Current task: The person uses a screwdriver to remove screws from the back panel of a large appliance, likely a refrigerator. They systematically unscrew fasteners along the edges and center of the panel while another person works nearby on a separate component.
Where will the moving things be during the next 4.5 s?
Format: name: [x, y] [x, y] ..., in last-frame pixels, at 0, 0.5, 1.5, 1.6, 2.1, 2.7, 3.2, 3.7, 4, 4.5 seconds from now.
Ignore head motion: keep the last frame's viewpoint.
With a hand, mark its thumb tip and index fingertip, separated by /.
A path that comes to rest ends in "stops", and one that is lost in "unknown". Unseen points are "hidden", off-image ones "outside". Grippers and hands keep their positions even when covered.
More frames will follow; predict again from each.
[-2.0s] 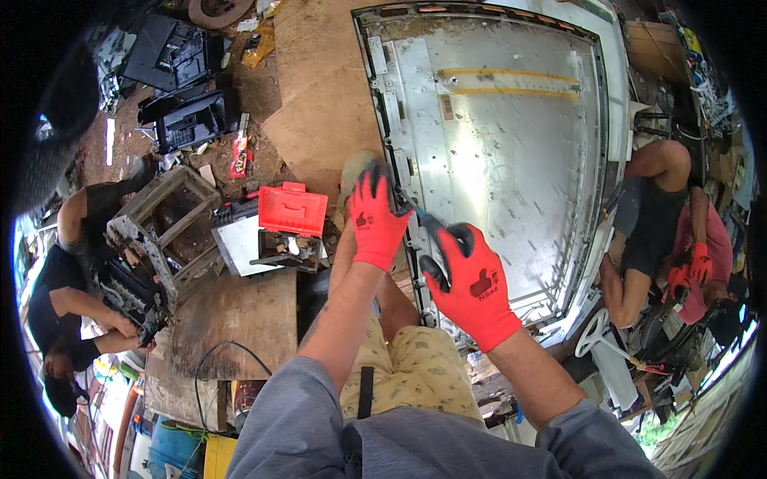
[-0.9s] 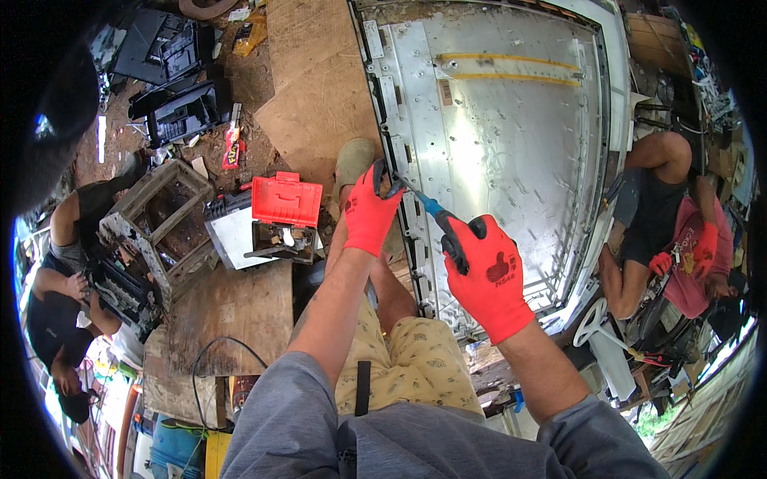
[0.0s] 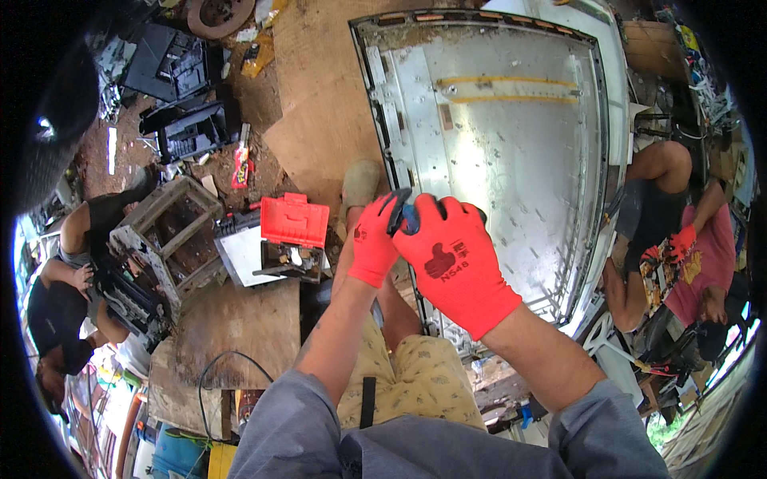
blue-handled screwdriver: [410, 218] [407, 218] [438, 236] [439, 237] [462, 269] [459, 388] [473, 375] [419, 267] [441, 249] [414, 184]
left hand: [406, 220]/[402, 195] [407, 220]/[405, 200] [397, 214]/[374, 184] [397, 214]/[376, 184] [403, 229]/[405, 210] [416, 314]/[418, 293] [470, 293]/[462, 268] [380, 208]/[353, 174] [353, 192]/[333, 161] [372, 158]/[339, 129]
right hand: [424, 246]/[407, 228] [415, 249]/[397, 223] [455, 286]/[448, 253] [457, 288]/[451, 255] [482, 325]/[482, 292] [462, 409]/[448, 398] [464, 405]/[460, 387] [428, 302]/[428, 284] [447, 278]/[447, 261] [420, 208]/[426, 187]

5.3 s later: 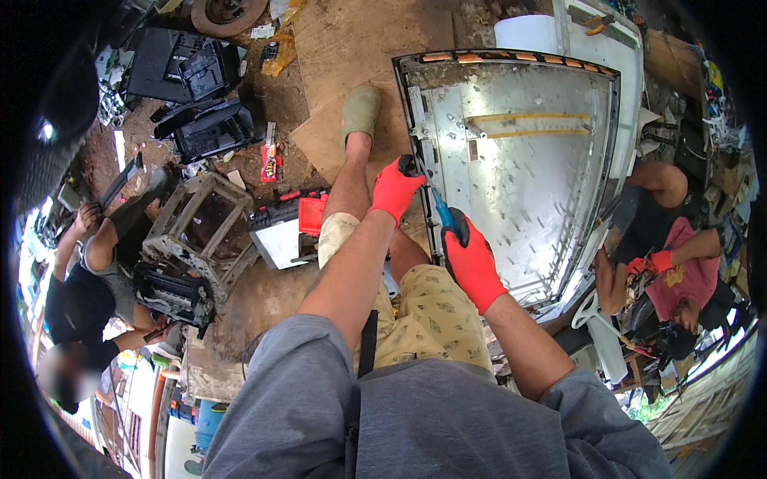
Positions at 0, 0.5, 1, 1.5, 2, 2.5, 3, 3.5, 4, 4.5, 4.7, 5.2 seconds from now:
blue-handled screwdriver: [442, 211] [439, 199] [441, 186] [438, 171] [445, 181] [426, 184] [427, 182] [427, 180] [428, 178] [428, 182] [441, 172] [447, 191]
left hand: [425, 176]/[417, 165] [419, 166]/[406, 148] [433, 163]/[425, 150] [429, 165]/[418, 143] [443, 183]/[448, 157] [435, 191]/[428, 160] [393, 158]/[392, 131] [397, 173]/[397, 144] [431, 184]/[436, 156] [428, 184]/[433, 161] [436, 177]/[441, 157] [441, 187]/[449, 161]
right hand: [448, 232]/[453, 213] [448, 218]/[442, 210] [445, 196]/[440, 195] [457, 203]/[455, 189] [452, 202]/[454, 182] [413, 211]/[420, 203] [396, 161]/[404, 152] [391, 179]/[396, 162] [434, 219]/[431, 197] [445, 208]/[444, 187] [450, 206]/[451, 183] [452, 221]/[448, 196]

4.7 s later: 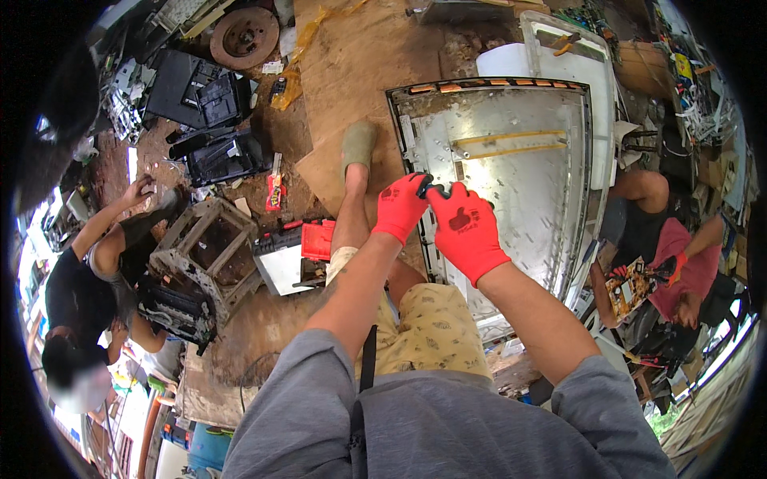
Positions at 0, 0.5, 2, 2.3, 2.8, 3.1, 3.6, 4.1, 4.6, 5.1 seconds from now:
blue-handled screwdriver: [429, 189] [435, 205] [428, 195] [430, 196] [439, 213] [440, 227] [436, 221] [441, 225] [435, 229] [439, 233]
left hand: [426, 196]/[429, 178] [430, 204]/[436, 179] [374, 224]/[362, 219] [402, 254]/[390, 252] [422, 192]/[435, 200] [422, 198]/[433, 195] [420, 190]/[430, 193] [422, 186]/[431, 191] stops
right hand: [437, 215]/[437, 195] [440, 229]/[435, 207] [445, 226]/[433, 211] [448, 229]/[442, 202] [456, 248]/[440, 235] [459, 228]/[447, 230] [454, 214]/[425, 229] [445, 208]/[428, 223] [429, 200]/[416, 212] [429, 204]/[422, 217]

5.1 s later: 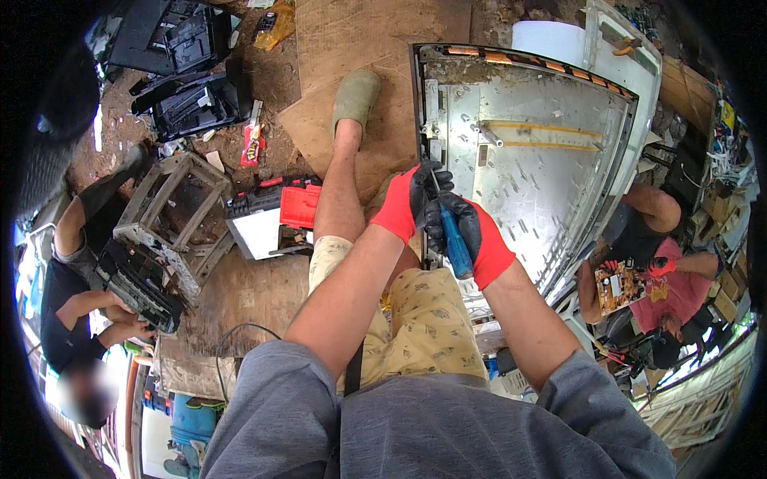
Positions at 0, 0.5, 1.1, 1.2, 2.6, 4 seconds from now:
blue-handled screwdriver: [449, 226] [460, 284] [445, 219] [442, 214] [433, 141] [449, 119]
large black-framed metal panel: [519, 186] [519, 186] [519, 186] [519, 186] [532, 176] [538, 165]
left hand: [429, 161]/[438, 168] [437, 187]/[446, 188] [434, 173]/[442, 168] [428, 162]/[437, 157] [409, 96]/[419, 102] [409, 87]/[412, 89]
right hand: [446, 193]/[435, 207] [467, 263]/[451, 275] [461, 261]/[453, 236] [457, 255]/[451, 229] [465, 148]/[442, 147] [448, 136]/[454, 132]

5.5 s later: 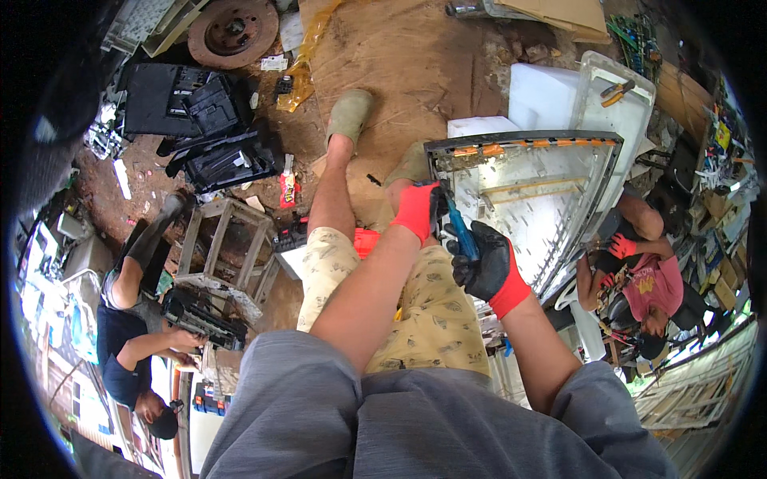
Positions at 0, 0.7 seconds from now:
right hand: [470, 226]/[455, 226] [456, 238]/[447, 240]

